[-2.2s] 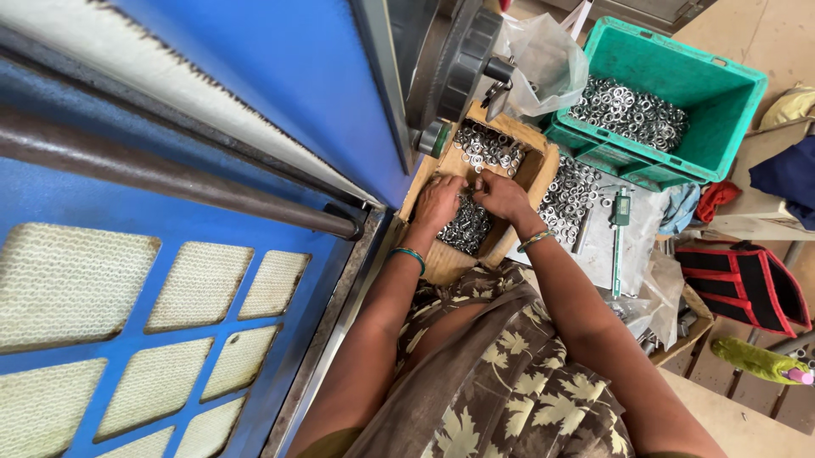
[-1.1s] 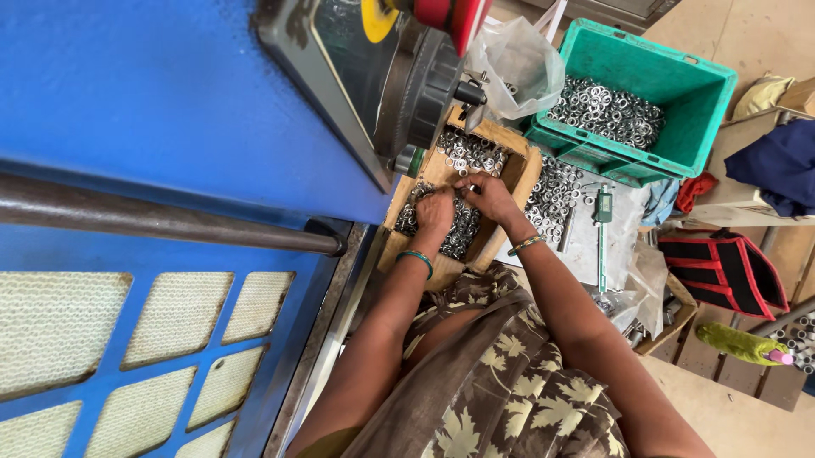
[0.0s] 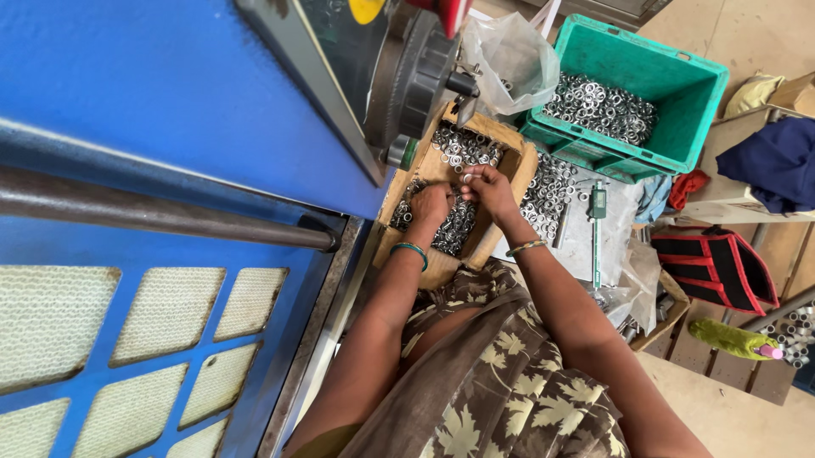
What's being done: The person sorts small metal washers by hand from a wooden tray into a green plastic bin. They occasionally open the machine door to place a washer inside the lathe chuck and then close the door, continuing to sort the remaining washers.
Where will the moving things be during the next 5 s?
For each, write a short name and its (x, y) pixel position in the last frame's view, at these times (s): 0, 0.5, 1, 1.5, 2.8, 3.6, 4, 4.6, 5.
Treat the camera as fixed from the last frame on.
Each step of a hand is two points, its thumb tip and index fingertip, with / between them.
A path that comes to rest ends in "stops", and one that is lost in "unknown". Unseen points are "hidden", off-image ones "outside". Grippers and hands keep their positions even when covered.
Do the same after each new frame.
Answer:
left hand: (451, 199)/(448, 193) (445, 186)/(446, 184) (448, 194)/(440, 190) (426, 178)/(431, 186) (438, 191)/(440, 188) (471, 193)/(471, 187) (490, 183)/(485, 178) (431, 235)/(428, 236) (243, 228)/(185, 226)
right hand: (469, 179)/(465, 172) (478, 179)/(474, 172) (475, 178)/(471, 171) (460, 189)/(459, 187) (454, 194)/(451, 188) (466, 173)/(457, 176) (492, 175)/(487, 179) (565, 138)/(564, 144) (556, 145)/(556, 148)

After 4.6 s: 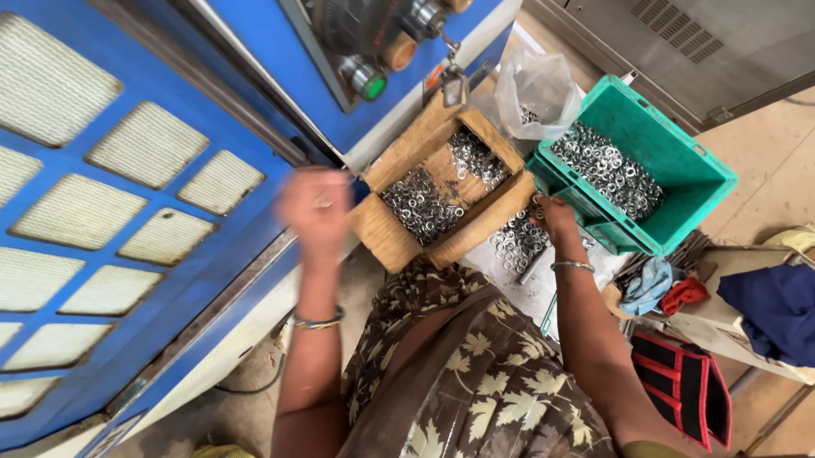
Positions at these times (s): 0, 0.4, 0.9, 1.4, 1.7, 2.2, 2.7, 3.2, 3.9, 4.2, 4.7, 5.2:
blue sliding machine door: (89, 216) (89, 216) (89, 216) (38, 227) (36, 225) (47, 216) (67, 203) (86, 198) (62, 213) (47, 221) (39, 235) (24, 249)
small metal washer: hidden (529, 201) (494, 171) (396, 169) (363, 176) (350, 168) (316, 177) (300, 172) (327, 163) (337, 164) (312, 190) (307, 202)
left hand: (337, 174)/(338, 178) (177, 96)/(131, 74) (261, 118)/(277, 116) (271, 136)/(268, 137) (278, 138)/(277, 141) (293, 142)/(293, 142) (307, 150)/(307, 150) (311, 152)/(307, 135) (298, 151)/(298, 152) (290, 159)/(289, 157) (279, 168)/(275, 167) (281, 171)/(278, 169)
right hand: (536, 192)/(536, 198) (528, 196)/(528, 199) (490, 172)/(494, 170) (402, 170)/(394, 169) (373, 177)/(368, 174) (356, 165)/(352, 168) (325, 178)/(323, 179) (308, 172)/(305, 171) (334, 164)/(331, 163) (347, 156)/(341, 163) (323, 185)/(317, 190) (317, 200)/(313, 203)

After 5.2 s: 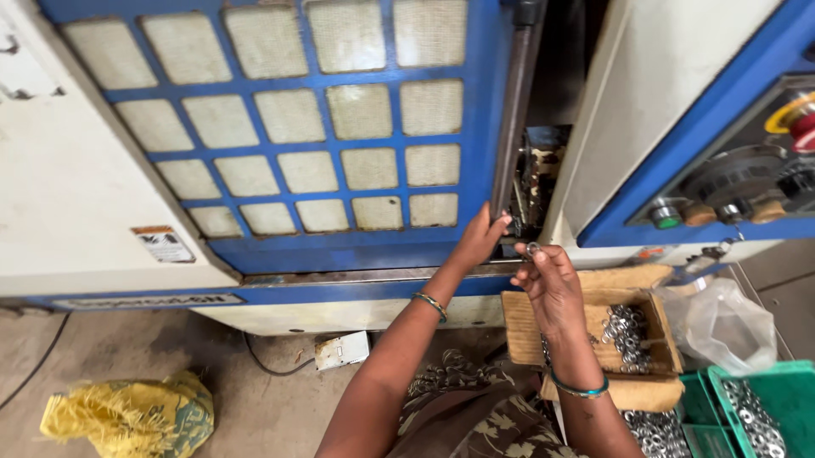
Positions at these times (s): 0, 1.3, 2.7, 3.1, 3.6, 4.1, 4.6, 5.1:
blue sliding machine door: (299, 142) (287, 136) (288, 144) (302, 142) (270, 147) (244, 144) (231, 162) (230, 162)
small metal washer: (532, 249) (585, 265) (567, 264) (558, 267) (533, 267) (457, 247) (394, 231) (367, 179)
left hand: (508, 218)/(502, 215) (502, 222)/(498, 219) (509, 151)/(508, 158) (519, 154)/(517, 160) (482, 159)/(481, 165) (353, 164)/(355, 166) (253, 160)/(236, 160) (208, 170)/(197, 183)
right hand: (541, 253)/(535, 253) (593, 272)/(586, 271) (578, 270)/(568, 269) (567, 273)/(561, 271) (543, 274)/(539, 273) (463, 252)/(460, 252) (399, 236)/(398, 234) (366, 182)/(369, 179)

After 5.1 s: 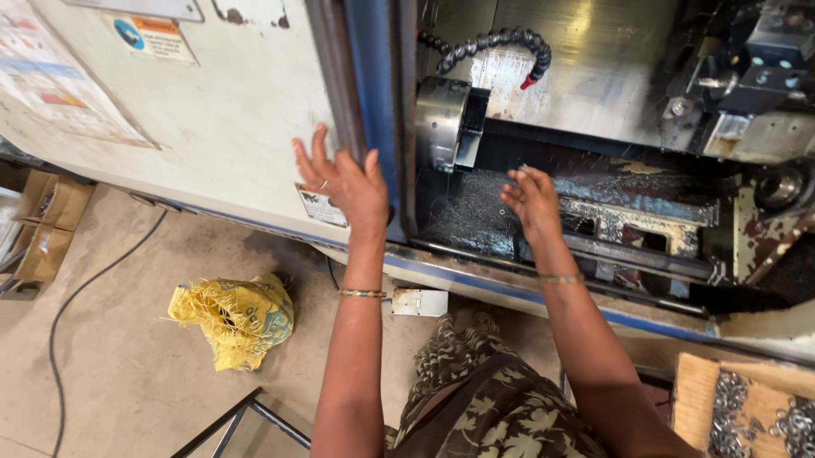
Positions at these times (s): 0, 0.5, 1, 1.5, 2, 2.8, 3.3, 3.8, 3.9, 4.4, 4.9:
blue sliding machine door: (376, 114) (353, 116) (353, 116) (353, 116) (353, 116) (353, 116) (353, 116) (353, 116) (353, 116) (353, 116) (321, 79)
small metal washer: (522, 169) (502, 131) (516, 127) (505, 127) (506, 122) (507, 123) (517, 112) (524, 115) (523, 117) (518, 119) (497, 116)
left hand: (373, 146)/(356, 154) (377, 147)/(354, 154) (379, 147)/(362, 151) (388, 150)/(367, 154) (390, 145)/(371, 150) (394, 133)/(376, 142) (400, 128)/(379, 133) (412, 129)/(389, 138) (412, 129)/(389, 141) (408, 144)/(382, 151) (377, 140)/(360, 148)
right hand: (521, 174)/(523, 170) (502, 131)/(505, 129) (520, 126)/(515, 125) (506, 128)/(506, 129) (508, 125)/(509, 122) (508, 121)/(506, 120) (520, 143)/(518, 115) (526, 141)/(524, 116) (527, 142)/(524, 118) (521, 142)/(518, 120) (501, 140)/(499, 116)

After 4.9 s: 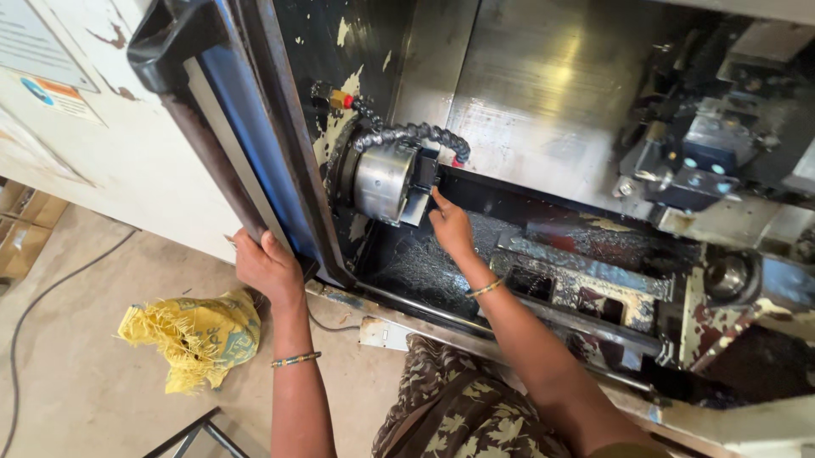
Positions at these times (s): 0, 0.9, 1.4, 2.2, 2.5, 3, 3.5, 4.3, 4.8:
blue sliding machine door: (248, 146) (307, 140) (372, 192) (398, 316) (403, 359) outside stops
left hand: (265, 229)/(259, 228) (349, 235)/(352, 231) (484, 289)/(486, 283) (626, 391)/(625, 381) (647, 399)/(636, 375) (630, 414)/(621, 373) outside outside outside
right hand: (434, 213)/(436, 188) (506, 292)/(519, 274) outside outside outside outside outside outside outside

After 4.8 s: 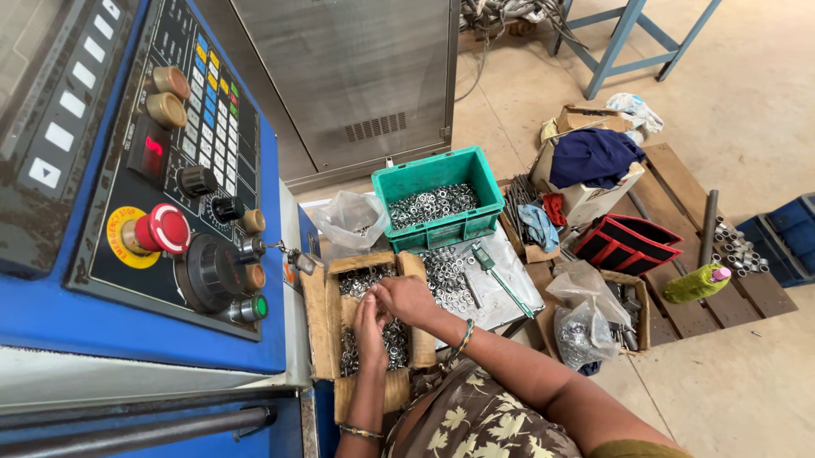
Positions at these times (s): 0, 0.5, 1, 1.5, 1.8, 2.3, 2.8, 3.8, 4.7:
small metal washer: hidden hidden (391, 283) (396, 285) (410, 261) (418, 201) hidden hidden hidden
left hand: (368, 299)/(374, 287) (379, 298)/(386, 288) (385, 293)/(388, 281) (394, 294)/(399, 287) (383, 302)/(387, 306) (381, 326)/(370, 319) (374, 334)/(364, 331) (370, 334)/(360, 327) (380, 337)/(369, 337)
right hand: (375, 289)/(384, 293) (387, 287)/(394, 292) (394, 282)/(400, 287) (399, 286)/(403, 292) (409, 261)/(408, 256) (423, 212)/(419, 201) (401, 301)/(393, 300) (397, 293)/(387, 283) (388, 300)/(377, 285)

